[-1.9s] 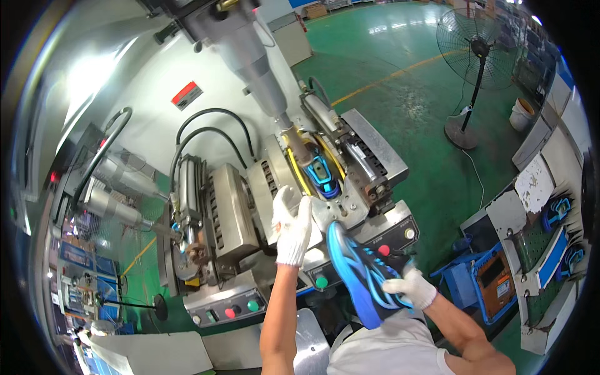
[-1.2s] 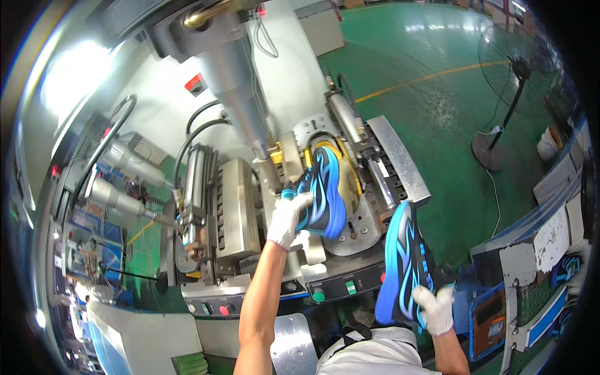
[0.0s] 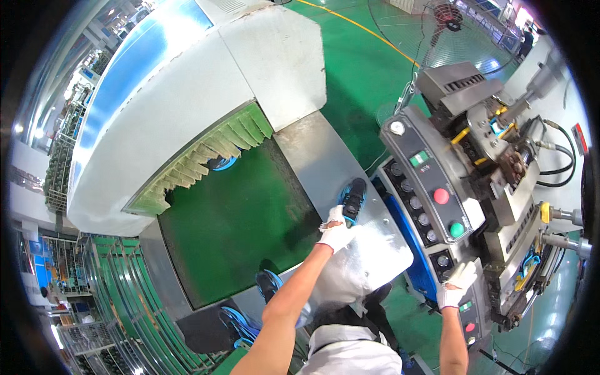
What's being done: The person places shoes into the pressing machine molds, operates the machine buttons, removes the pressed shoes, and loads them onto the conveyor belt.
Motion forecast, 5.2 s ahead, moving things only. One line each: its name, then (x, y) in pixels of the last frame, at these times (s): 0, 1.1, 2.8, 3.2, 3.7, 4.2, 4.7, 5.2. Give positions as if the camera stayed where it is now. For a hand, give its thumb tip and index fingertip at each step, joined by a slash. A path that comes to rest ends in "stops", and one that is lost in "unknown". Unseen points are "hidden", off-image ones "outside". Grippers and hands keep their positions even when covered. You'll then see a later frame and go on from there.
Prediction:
black and blue sneaker: (221, 161) (254, 207) (483, 286) (479, 286) (486, 282) (516, 273) (539, 265) (524, 270)
black and blue sneaker: (498, 126) (498, 126) (498, 126) (498, 126) (498, 126) (498, 126) (498, 126) (479, 123)
left hand: (358, 228)/(340, 205) (259, 221)/(252, 205) (345, 192)/(350, 194) (347, 206)/(349, 205) (359, 204)/(363, 193) (367, 187)/(364, 164) (487, 136)/(491, 122) (488, 123)/(485, 101)
right hand: (443, 281)/(466, 263) (354, 282)/(375, 262) (481, 327)/(480, 312) (475, 323)/(481, 305) (476, 319)/(477, 317) (489, 309)/(499, 283) (513, 299)/(517, 268) (506, 300)/(500, 285)

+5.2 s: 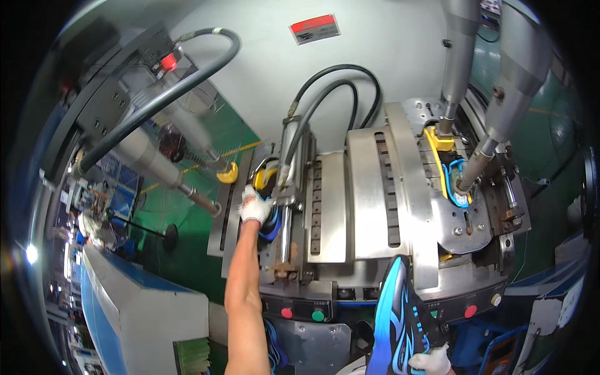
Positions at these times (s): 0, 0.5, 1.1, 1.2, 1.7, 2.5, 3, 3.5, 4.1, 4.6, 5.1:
black and blue sneaker: (457, 180) (457, 180) (457, 180) (457, 180) (457, 180) (457, 180) (457, 180) (457, 180) (457, 180) (457, 180) (442, 183)
black and blue sneaker: (403, 321) (276, 289) (274, 223) (272, 226) (261, 197) stops
black and blue sneaker: (269, 212) (238, 338) outside outside outside outside outside stops
black and blue sneaker: hidden hidden hidden hidden outside outside outside outside outside outside (507, 328)
left hand: (273, 200)/(251, 189) (241, 347)/(218, 342) outside outside outside outside outside outside outside (439, 349)/(448, 334) (450, 187)/(428, 179)
right hand: (416, 350)/(412, 324) (300, 300)/(300, 290) (267, 215)/(275, 207) (267, 224)/(272, 217) (281, 329)/(278, 293) outside outside outside outside (426, 371)/(431, 346) (490, 359)/(498, 338)

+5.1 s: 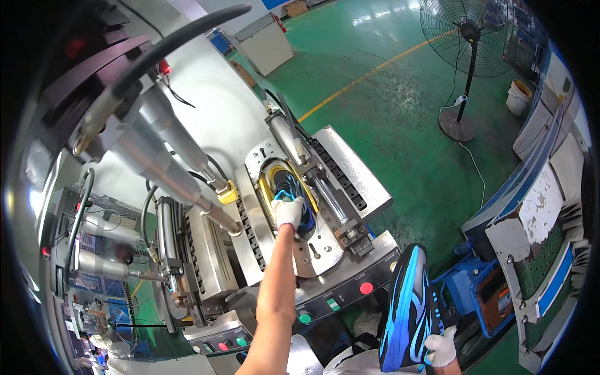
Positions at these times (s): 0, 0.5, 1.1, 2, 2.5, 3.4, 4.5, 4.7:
black and blue sneaker: (293, 199) (267, 282) outside outside outside outside (303, 372) outside
black and blue sneaker: (411, 309) (327, 255) (314, 203) (288, 196) stops
left hand: (301, 199)/(283, 201) (266, 304)/(264, 301) outside outside outside/(273, 373) outside outside outside
right hand: (424, 338)/(436, 309) (351, 271)/(354, 265) (303, 200)/(313, 197) outside/(308, 372) outside outside outside/(328, 368) outside/(317, 370)

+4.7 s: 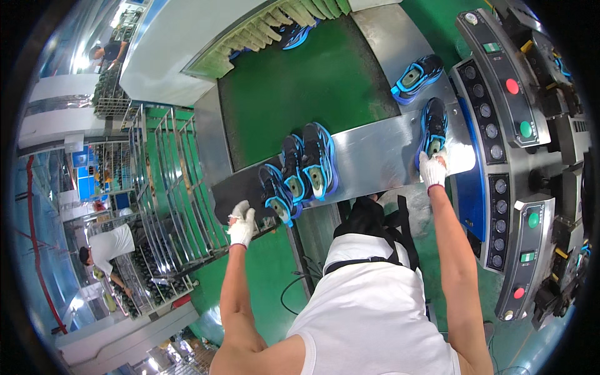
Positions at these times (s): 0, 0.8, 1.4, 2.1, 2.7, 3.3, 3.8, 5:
black and blue sneaker: (432, 134) (423, 126) (439, 138) (448, 164) outside outside hidden hidden
black and blue sneaker: (319, 160) (319, 160) (319, 160) (319, 160) (319, 160) (319, 160) (319, 160) (362, 131)
black and blue sneaker: (295, 170) (295, 170) (301, 161) (359, 92) (460, 362) outside outside outside
left hand: (252, 210)/(246, 202) (279, 176)/(283, 168) (311, 172)/(287, 166) (352, 99)/(348, 72) (457, 370)/(476, 367) outside (331, 75)/(325, 67) (364, 97)/(361, 108)
right hand: (423, 149)/(436, 151) (415, 145)/(418, 149) (430, 160)/(450, 155) (450, 182)/(454, 173) outside outside (459, 280)/(470, 273) (444, 170)/(454, 166)

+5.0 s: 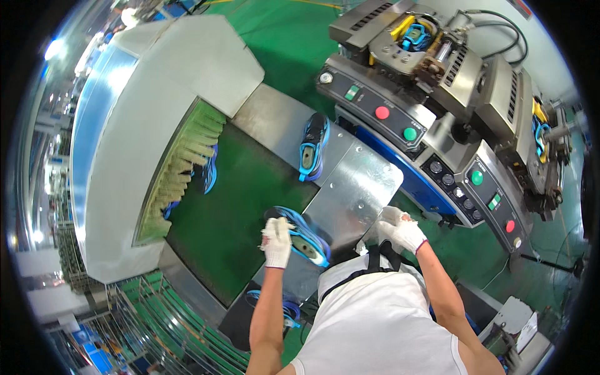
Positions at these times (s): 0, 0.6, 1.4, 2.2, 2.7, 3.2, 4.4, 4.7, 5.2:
black and blue sneaker: (313, 146) (313, 146) (322, 139) (329, 145) (432, 208) (517, 329) (519, 346) hidden hidden
black and blue sneaker: (300, 236) (351, 198) (352, 195) (402, 197) (478, 257) outside (498, 368) (498, 368) hidden
left hand: (283, 220)/(287, 227) (315, 152)/(311, 135) (315, 132)/(322, 131) (330, 154)/(316, 148) (421, 237)/(412, 217) (506, 330)/(514, 313) (318, 245)/(308, 235) (328, 253)/(322, 251) (206, 177)/(197, 181)
right hand: (380, 226)/(387, 210) (354, 226)/(368, 203) (354, 225)/(366, 203) (402, 211)/(398, 202) (469, 282)/(460, 271) outside (502, 307)/(502, 302) (448, 276)/(449, 274) (433, 302)/(438, 300)

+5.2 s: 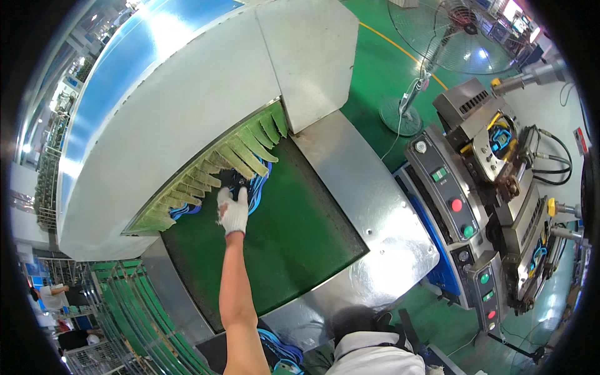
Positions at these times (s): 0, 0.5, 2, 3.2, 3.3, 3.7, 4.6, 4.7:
black and blue sneaker: (501, 139) (501, 139) (487, 116) (349, 260) (344, 264) (350, 266) (374, 277) (374, 277)
black and blue sneaker: (247, 187) (261, 194) (535, 259) (477, 130) (478, 131) (496, 145) (503, 140) (503, 140)
left hand: (242, 190)/(227, 189) (262, 199)/(255, 197) (501, 125)/(500, 109) (378, 275)/(361, 271) (374, 278)/(358, 274) (376, 285)/(360, 284) (195, 236)/(176, 236) (174, 217)/(159, 218)
right hand: (424, 365)/(427, 363) (419, 311)/(426, 300) (536, 281)/(535, 262) (478, 117)/(479, 121) (477, 120)/(478, 124) (495, 133)/(502, 126) (458, 296)/(472, 277) (453, 317)/(465, 305)

